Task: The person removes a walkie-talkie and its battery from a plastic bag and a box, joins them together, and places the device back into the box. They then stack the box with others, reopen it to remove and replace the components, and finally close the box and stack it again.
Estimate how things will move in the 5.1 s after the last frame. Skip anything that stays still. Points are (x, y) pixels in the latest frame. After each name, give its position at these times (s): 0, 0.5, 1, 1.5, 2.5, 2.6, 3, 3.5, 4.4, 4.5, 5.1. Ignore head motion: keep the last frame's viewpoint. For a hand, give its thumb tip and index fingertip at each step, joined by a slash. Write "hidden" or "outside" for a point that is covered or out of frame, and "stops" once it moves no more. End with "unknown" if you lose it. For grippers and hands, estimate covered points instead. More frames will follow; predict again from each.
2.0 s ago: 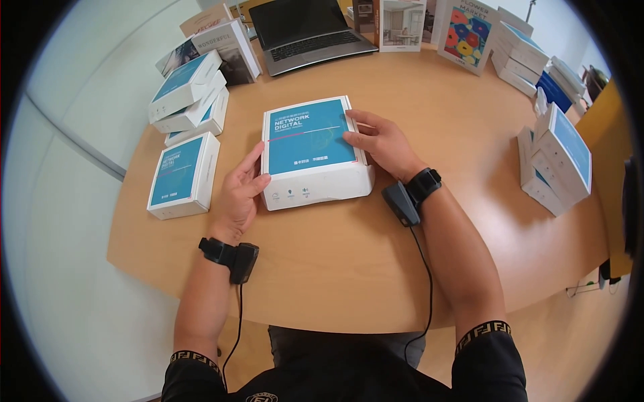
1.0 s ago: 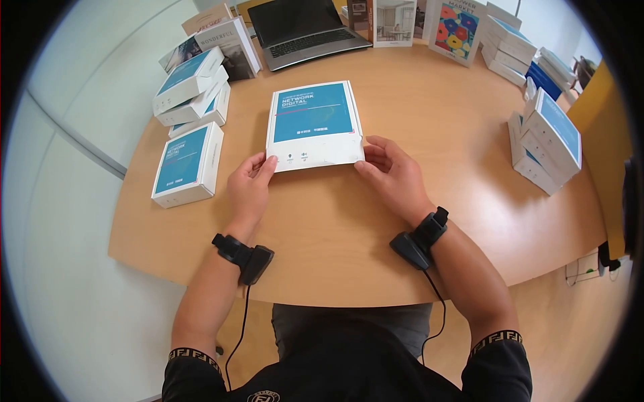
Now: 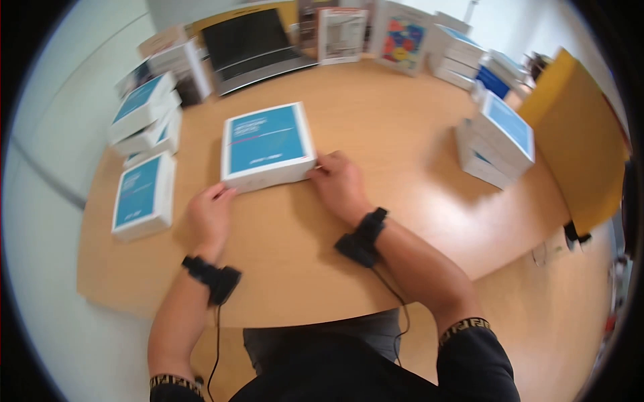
white and teal cardboard box: (268, 145) (280, 142) (288, 146) (393, 127) (513, 121) stops
white and teal cardboard box: (143, 195) (143, 195) (143, 195) (143, 195) (143, 195) (143, 195) (143, 195) (156, 202) (246, 180) (249, 176) (253, 175)
left hand: (232, 190)/(225, 188) (249, 186)/(245, 176) (248, 193)/(247, 181) (263, 213)/(266, 199) (255, 206)/(261, 198) (249, 204)/(257, 196) (152, 192)/(156, 184) (138, 205)/(127, 206) (216, 200)/(210, 183) (215, 195)/(212, 180) (201, 194)/(208, 180)
right hand: (314, 173)/(311, 157) (303, 176)/(305, 146) (315, 154)/(329, 148) (439, 151)/(442, 137) (509, 165)/(532, 149) (510, 165)/(529, 148) (523, 182)/(532, 183) (441, 172)/(438, 167) (289, 231)/(283, 172) (293, 224)/(289, 167) (297, 208)/(296, 165)

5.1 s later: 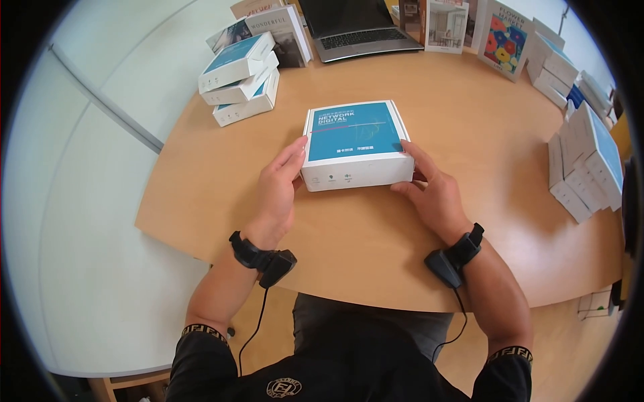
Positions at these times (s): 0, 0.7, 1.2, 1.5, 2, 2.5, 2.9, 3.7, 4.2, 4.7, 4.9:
white and teal cardboard box: (356, 144) (353, 143) (360, 149) (373, 150) (359, 152) (357, 156) (361, 156) (364, 153) (366, 151) stops
black charger cable and pen bundle: hidden hidden (355, 127) (355, 127) (355, 127) (343, 131) (344, 139) (362, 115) (397, 67) (453, 132) (447, 128)
left hand: (300, 151)/(308, 139) (290, 153)/(308, 141) (319, 172)/(320, 148) (320, 172)/(320, 150) (323, 177)/(319, 152) (321, 177)/(317, 155) (328, 179)/(320, 156) (327, 179)/(320, 157) (328, 179)/(322, 158) stops
right hand: (396, 187)/(404, 143) (405, 164)/(410, 149) (417, 33)/(444, 6) (401, 80)/(399, 58) (365, 122)/(358, 104) (353, 137)/(349, 123) (353, 138)/(348, 131) (367, 114)/(367, 101) (404, 57)/(408, 51) (455, 120)/(461, 107) (452, 111)/(459, 92)

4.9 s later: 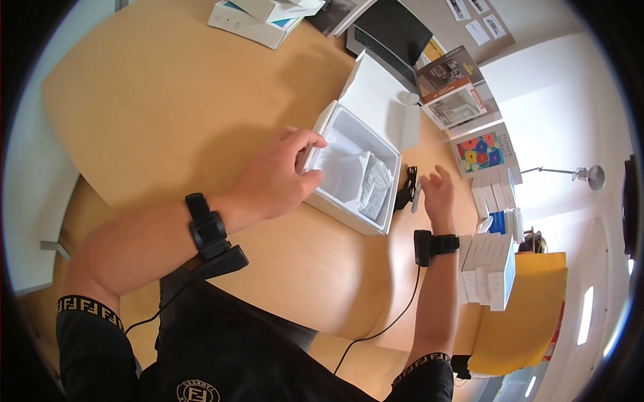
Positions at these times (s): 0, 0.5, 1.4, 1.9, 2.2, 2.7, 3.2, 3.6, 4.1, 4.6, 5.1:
white and teal cardboard box: (354, 169) (355, 168) (352, 151) stops
black walkie-talkie: hidden hidden hidden hidden hidden hidden hidden hidden (354, 244) (369, 244) (353, 218)
translucent white plastic bag: (373, 187) (375, 191) (403, 188) (372, 213) (367, 211) (373, 200) (379, 195) (355, 201) (350, 245) (352, 237) (351, 231)
left hand: (317, 176)/(318, 151) (323, 205)/(330, 167) (323, 183)/(324, 137) (342, 253)/(352, 205) (345, 246)/(349, 218) (335, 244)/(346, 213) (341, 239)/(349, 205) (335, 239)/(347, 202) (327, 241)/(347, 218) (315, 258)/(318, 253) (348, 228)/(355, 191)
right hand: (422, 177)/(435, 167) (375, 177)/(381, 168) (370, 196)/(407, 163) (344, 236)/(404, 178) (360, 221)/(414, 183) (402, 206)/(434, 186) (394, 225)/(423, 175) (321, 231)/(349, 186) (339, 245)/(367, 191) (311, 265)/(355, 198) (309, 252)/(334, 208)

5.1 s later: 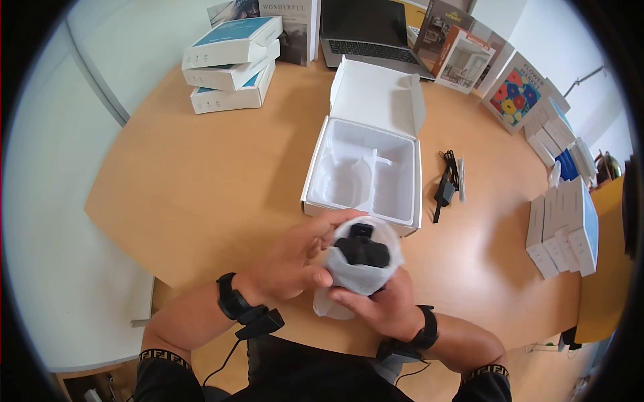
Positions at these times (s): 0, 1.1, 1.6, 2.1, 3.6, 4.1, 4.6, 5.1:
black walkie-talkie: (361, 253) (327, 217) (353, 231) (406, 212) hidden hidden hidden hidden
translucent white plastic bag: (357, 269) (333, 257) (341, 276) (342, 273) (333, 272) (321, 262) (360, 263) (399, 173)
left hand: (334, 275)/(360, 221) (356, 264)/(365, 243) (361, 278)/(365, 251) (369, 281)/(369, 252) (342, 234)/(358, 235) (308, 212)/(339, 212) (336, 241)/(357, 230) (340, 239)/(344, 214)
right hand: (329, 296)/(343, 247) (333, 275)/(331, 271) (393, 247)/(396, 212) (437, 204)/(409, 189) (335, 281)/(344, 234) (311, 299)/(330, 224) (343, 292)/(354, 231) (395, 173)/(413, 144)

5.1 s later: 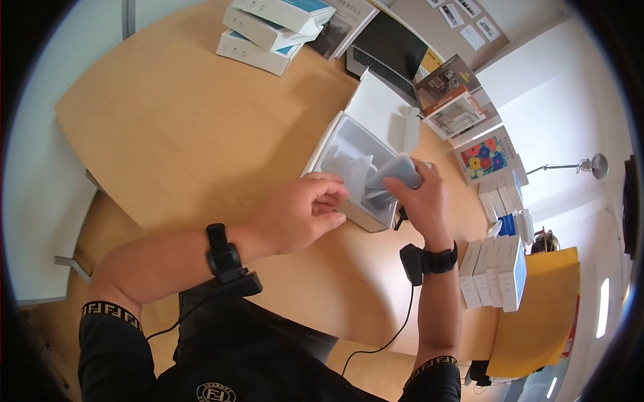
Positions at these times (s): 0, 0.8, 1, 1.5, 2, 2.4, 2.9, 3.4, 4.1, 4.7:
black charger cable and pen bundle: (401, 217) (401, 217) (401, 217) (420, 207) (435, 171) (366, 149) stops
translucent white plastic bag: (390, 181) (376, 188) stops
right hand: (391, 179)/(408, 163) (426, 177)/(431, 167) (412, 196)/(420, 188) (421, 211)/(422, 202) (429, 174)/(429, 167) (376, 158)/(376, 136) (380, 158)/(380, 149) (415, 147)/(427, 140) (387, 157)/(405, 136) (426, 152)/(419, 138)

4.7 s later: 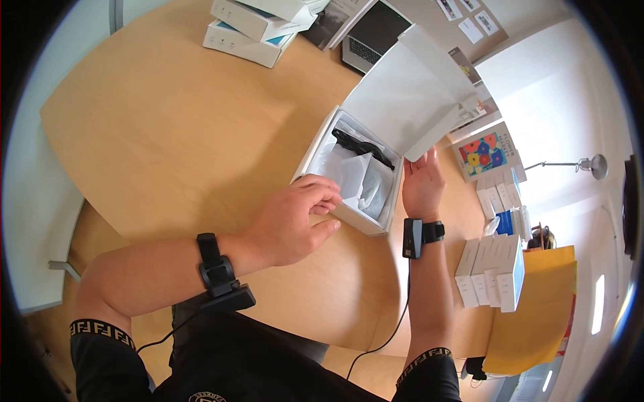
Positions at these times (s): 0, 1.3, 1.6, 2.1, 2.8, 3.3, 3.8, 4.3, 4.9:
white and teal cardboard box: (352, 167) (362, 170) (349, 167) (363, 176) (360, 181) (353, 181) (357, 182) (357, 178) (357, 174)
left hand: (333, 223)/(338, 203) (355, 138)/(353, 122) (312, 145)/(316, 138) (301, 189)/(316, 159) (304, 181)/(304, 168) (297, 190)/(292, 166) (301, 198)/(298, 168) (305, 203)/(305, 166) (294, 192)/(296, 169)
right hand: (427, 151)/(420, 135) (406, 176)/(408, 161) (402, 178)/(404, 169) (408, 192)/(403, 180) (384, 250)/(385, 237) (373, 250)/(388, 230) (375, 250)/(398, 229) (372, 246)/(404, 218) (377, 242)/(398, 216)

